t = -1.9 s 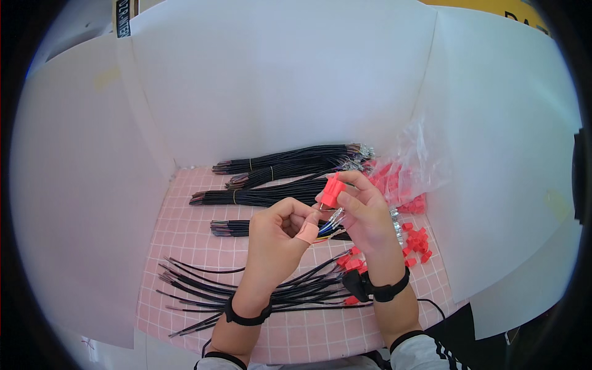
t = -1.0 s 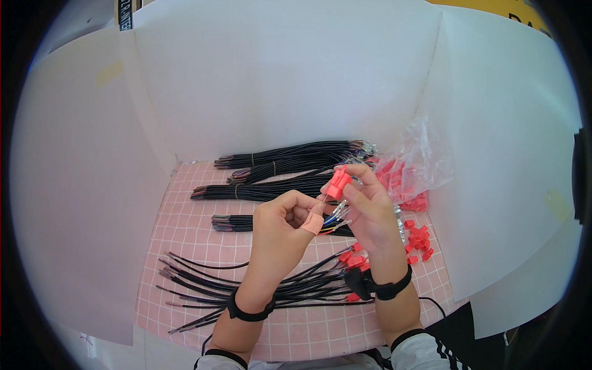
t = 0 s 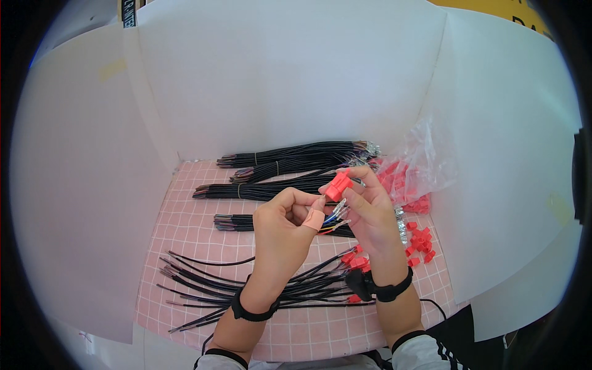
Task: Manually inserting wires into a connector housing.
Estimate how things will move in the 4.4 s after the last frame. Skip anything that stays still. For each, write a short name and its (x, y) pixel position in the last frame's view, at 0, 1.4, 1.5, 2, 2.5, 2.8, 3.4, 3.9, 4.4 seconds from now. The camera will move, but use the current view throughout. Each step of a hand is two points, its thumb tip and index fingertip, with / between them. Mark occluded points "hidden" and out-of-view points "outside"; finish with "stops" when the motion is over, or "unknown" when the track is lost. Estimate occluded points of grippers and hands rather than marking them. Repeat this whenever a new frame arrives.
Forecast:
red plastic connector housing: (337, 187) (338, 188) (337, 189) (336, 190) (306, 171) (292, 173) (302, 184) (305, 186) (312, 190)
black cable with coloured wires: (325, 224) (326, 222) (326, 222) (325, 228) (312, 213) (313, 222) (318, 237) (320, 236) (327, 246)
left hand: (322, 202)/(320, 207) (319, 203)/(323, 211) (317, 204)/(321, 209) (327, 198)/(337, 201) (308, 184)/(308, 172) (294, 178)/(293, 163) (304, 183)/(307, 171) (311, 184)/(306, 167) (322, 196)/(312, 175)
right hand: (347, 188)/(344, 171) (350, 189)/(345, 172) (349, 191)/(343, 173) (346, 189)/(335, 171) (316, 205)/(320, 201) (331, 196)/(333, 199) (336, 204)/(342, 202) (339, 206)/(349, 207) (337, 208)/(338, 207)

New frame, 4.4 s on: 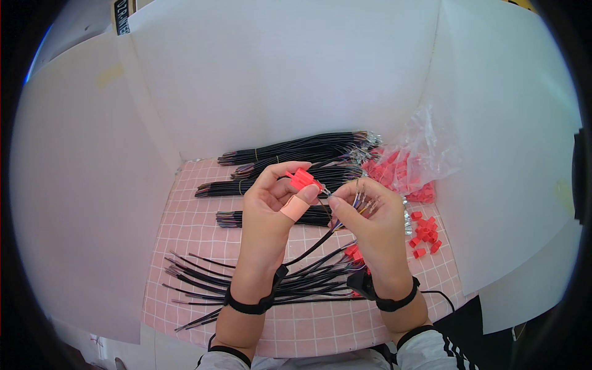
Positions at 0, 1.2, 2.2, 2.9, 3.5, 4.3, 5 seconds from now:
right hand: (332, 199)/(333, 198) (333, 195)/(333, 194) (335, 201)/(339, 200) (332, 206)/(340, 206) (331, 203)/(336, 201) (328, 193)/(326, 188) (339, 198)/(340, 201)

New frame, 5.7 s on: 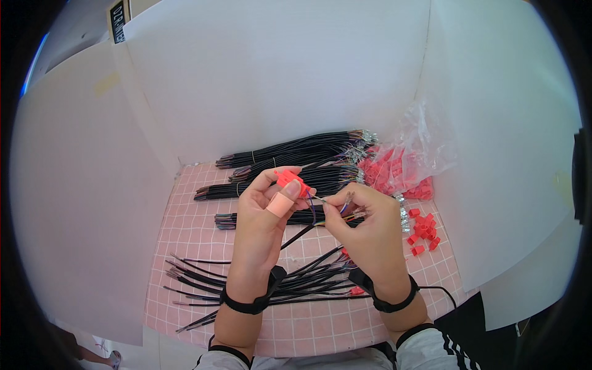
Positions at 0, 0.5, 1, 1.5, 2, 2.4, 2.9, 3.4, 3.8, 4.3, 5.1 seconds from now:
left hand: (296, 180)/(296, 169) (294, 182)/(297, 170) (310, 191)/(304, 175) (309, 191)/(303, 172) (286, 178)/(285, 165) (291, 180)/(294, 167) (298, 186)/(298, 171) (309, 189)/(298, 171) (311, 188)/(298, 171) (304, 184)/(291, 175) (313, 191)/(297, 171)
right hand: (328, 209)/(334, 206) (330, 209)/(336, 206) (325, 204)/(330, 202) (325, 198)/(328, 197) (330, 189)/(329, 185) (331, 203)/(334, 201) (331, 210)/(336, 208) (327, 210)/(334, 210) (321, 201)/(323, 202) (324, 192)/(328, 190) (326, 201)/(332, 199)

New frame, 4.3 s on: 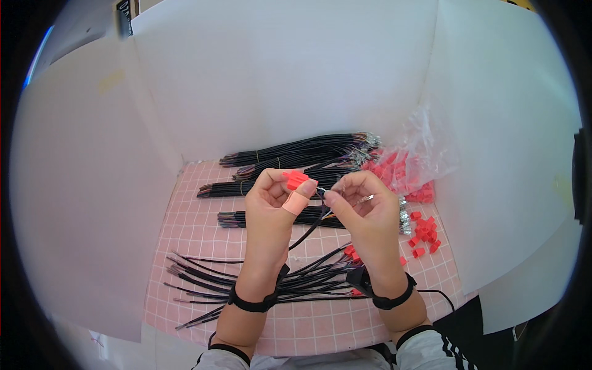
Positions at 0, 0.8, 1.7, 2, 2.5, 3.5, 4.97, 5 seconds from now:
red plastic connector housing: (299, 181) (305, 187) (309, 184) (310, 186) (314, 186) (307, 184) (297, 181) (297, 181)
black cable with coloured wires: (313, 228) (314, 229) (318, 235) (319, 238) (323, 240) (317, 235) (310, 235) (311, 235)
left hand: (312, 183)/(299, 174) (321, 191)/(305, 171) (319, 188)/(310, 175) (314, 180)/(314, 181) (322, 191)/(314, 179) (319, 190)/(310, 172) (299, 180)/(302, 167) (299, 180)/(303, 167)
right hand: (331, 192)/(334, 190) (333, 201)/(339, 199) (334, 208)/(342, 206) (333, 209)/(341, 204) (335, 205)/(344, 206) (329, 202)/(333, 196) (335, 199)/(336, 188) (336, 198)/(338, 188)

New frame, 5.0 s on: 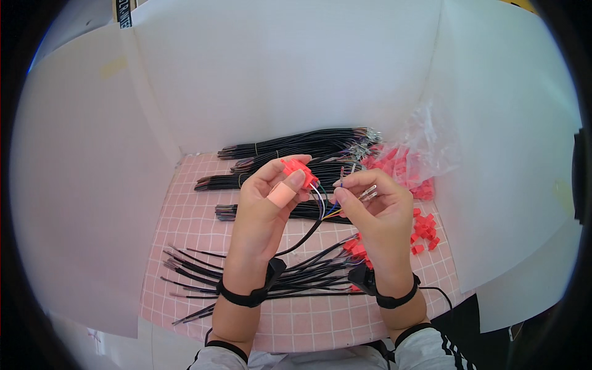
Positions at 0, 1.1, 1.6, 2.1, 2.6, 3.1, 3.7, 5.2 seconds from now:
red plastic connector housing: (300, 173) (308, 178) (310, 177) (309, 180) (310, 180) (305, 178) (310, 183) (298, 175)
black cable with coloured wires: (313, 229) (314, 229) (317, 227) (320, 230) (322, 226) (320, 229) (327, 229) (324, 223)
left hand: (302, 172)/(305, 160) (320, 185)/(312, 165) (317, 180)/(310, 169) (311, 177)/(315, 175) (321, 188)/(312, 165) (315, 185)/(309, 164) (321, 191)/(310, 165) (311, 179)/(301, 159)
right hand: (340, 191)/(341, 182) (336, 206)/(341, 197) (338, 199)/(343, 189) (339, 199)/(340, 190) (339, 191)/(343, 187) (339, 193)/(343, 186) (340, 192)/(345, 186) (352, 177)/(364, 169)

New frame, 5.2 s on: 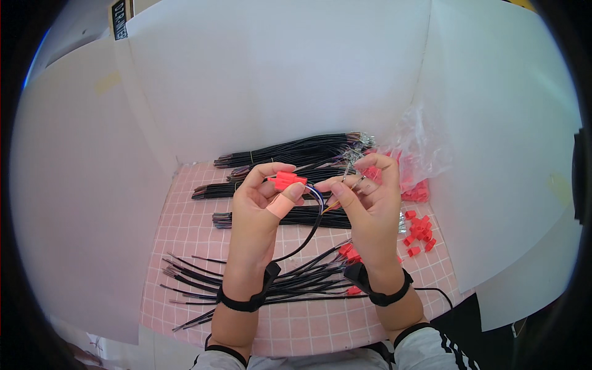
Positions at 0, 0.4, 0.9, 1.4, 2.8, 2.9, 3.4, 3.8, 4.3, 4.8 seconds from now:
red plastic connector housing: (289, 182) (290, 181) (296, 182) (297, 183) (291, 178) (292, 179) (297, 182) (274, 173) (295, 181) (299, 183)
black cable with coloured wires: (314, 228) (313, 233) (303, 236) (300, 233) (294, 227) (297, 230) (302, 231) (292, 231) (300, 237) (300, 239)
left hand: (301, 186)/(291, 167) (296, 180)/(295, 163) (295, 182)/(304, 169) (298, 184)/(305, 171) (293, 181)/(295, 161) (296, 182)/(295, 161) (307, 189)/(302, 163) (276, 173)/(279, 158) (296, 180)/(303, 170) (310, 189)/(305, 175)
right hand: (340, 182)/(351, 174) (340, 189)/(342, 183) (334, 210)/(335, 200) (325, 211)/(329, 201) (319, 198)/(320, 189) (319, 198)/(320, 191) (319, 197)/(321, 190) (326, 193)/(325, 185) (332, 207)/(336, 204) (324, 208)/(325, 199)

